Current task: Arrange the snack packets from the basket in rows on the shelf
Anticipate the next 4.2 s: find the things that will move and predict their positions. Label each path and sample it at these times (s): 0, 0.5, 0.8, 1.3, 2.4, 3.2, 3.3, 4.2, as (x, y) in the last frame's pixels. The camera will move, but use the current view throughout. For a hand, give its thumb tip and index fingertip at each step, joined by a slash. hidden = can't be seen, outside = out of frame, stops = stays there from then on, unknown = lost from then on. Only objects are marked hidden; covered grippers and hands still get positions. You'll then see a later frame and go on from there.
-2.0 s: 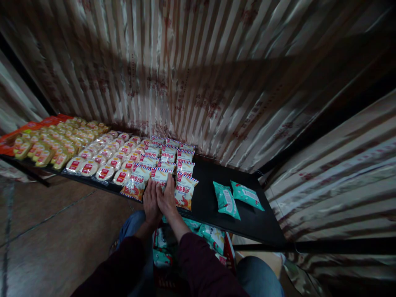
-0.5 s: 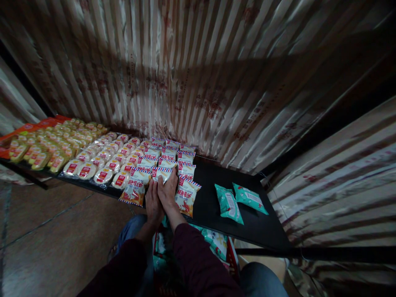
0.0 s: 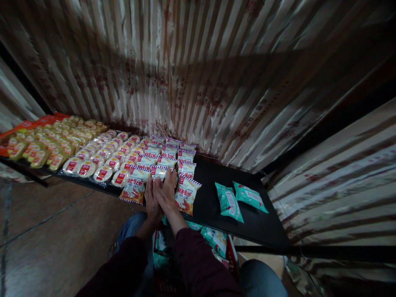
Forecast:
white and orange snack packet with striped edges: (187, 196) (187, 196) (182, 193) (182, 190) (181, 188) (180, 193) stops
left hand: (162, 192)/(156, 181) (169, 206)/(167, 192) (179, 213)/(179, 198) (179, 210)/(181, 196) (179, 207)/(179, 193) (168, 208)/(166, 195) (157, 203)/(152, 191) (139, 189)/(128, 180)
right hand: (158, 178)/(168, 168) (194, 198)/(204, 189) (189, 194)/(195, 185) (189, 189)/(197, 182) (185, 188)/(190, 183) (190, 202)/(197, 191) (190, 203)/(197, 193) (148, 196)/(149, 182)

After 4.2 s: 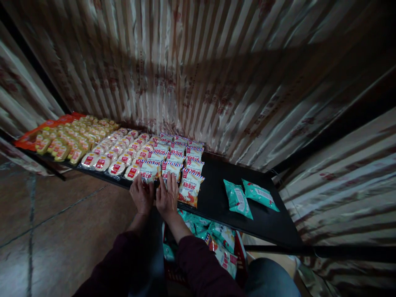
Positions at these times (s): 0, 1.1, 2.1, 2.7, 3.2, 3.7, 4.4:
white and orange snack packet with striped edges: (221, 253) (221, 253) (221, 253) (210, 251) (208, 253) (201, 238) (191, 242)
left hand: (151, 183)/(140, 174) (155, 183)/(151, 171) (189, 245)/(192, 237) (207, 263)/(206, 243) (204, 250)/(199, 229) (192, 235)/(189, 228) (179, 234)/(177, 228)
right hand: (160, 190)/(160, 176) (158, 186)/(165, 173) (205, 246)/(201, 229) (218, 256)/(218, 243) (222, 249)/(223, 236) (219, 247)/(216, 238) (203, 246)/(203, 236)

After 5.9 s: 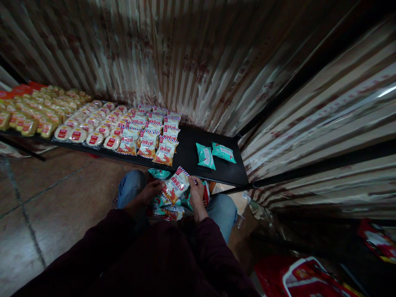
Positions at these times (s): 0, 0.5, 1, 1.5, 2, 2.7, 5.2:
white and orange snack packet with striped edges: (176, 186) (182, 181) (185, 180) (184, 177) (176, 180) (173, 183) (176, 181)
left hand: (165, 185)/(163, 188) (171, 182)/(170, 183) (174, 182)/(171, 184) (177, 186)/(176, 177) (180, 187)/(178, 181) (174, 186)/(176, 180) (171, 182)/(173, 178)
right hand: (190, 178)/(189, 179) (193, 178)/(190, 176) (190, 184)/(194, 175) (188, 183)/(194, 174) (181, 189)/(181, 180) (185, 188)/(185, 182) unknown

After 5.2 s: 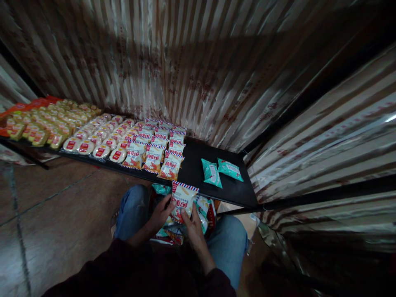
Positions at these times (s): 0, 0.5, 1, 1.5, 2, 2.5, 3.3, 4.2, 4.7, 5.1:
white and orange snack packet with striped edges: (183, 202) (166, 192) (153, 177) (151, 168) (153, 168) (153, 165) stops
left hand: (176, 201)/(178, 196) (159, 190)/(161, 187) (147, 177)/(149, 175) (145, 169)/(145, 166) (147, 169)/(144, 164) (146, 166)/(141, 158) (158, 173)/(146, 160) (155, 170)/(147, 160) stops

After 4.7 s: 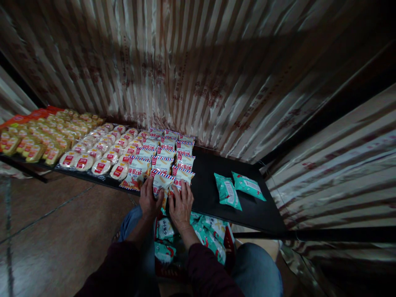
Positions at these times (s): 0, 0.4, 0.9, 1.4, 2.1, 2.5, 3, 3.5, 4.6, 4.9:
white and orange snack packet with striped edges: (161, 184) (162, 183) (162, 181) (161, 179) (161, 174) (162, 174) stops
left hand: (161, 190)/(153, 178) (161, 188)/(153, 176) (162, 185)/(153, 173) (163, 184)/(157, 173) (161, 180)/(152, 168) (164, 181)/(160, 170) (166, 179)/(161, 168) stops
right hand: (173, 196)/(172, 186) (173, 196)/(172, 186) (173, 196)/(172, 186) (173, 196)/(172, 186) (175, 194)/(175, 187) (175, 190)/(182, 179) (175, 191)/(182, 179) (174, 190)/(181, 178) (182, 179)/(197, 171) (183, 181)/(195, 173)

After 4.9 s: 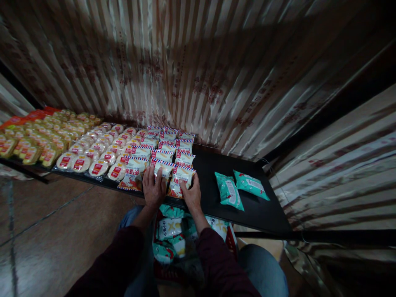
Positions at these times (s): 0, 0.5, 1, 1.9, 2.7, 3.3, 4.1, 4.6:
left hand: (163, 180)/(162, 169) (164, 184)/(165, 173) (164, 182)/(165, 170) (164, 183)/(164, 171) (169, 202)/(170, 190) (195, 232)/(203, 223) (175, 227)/(179, 216) (188, 250)/(190, 237)
right hand: (182, 180)/(195, 172) (182, 178)/(191, 173) (181, 180)/(192, 174) (181, 181)/(192, 174) (190, 190)/(196, 181) (209, 218)/(205, 204) (202, 241)/(200, 229) (201, 238)/(198, 233)

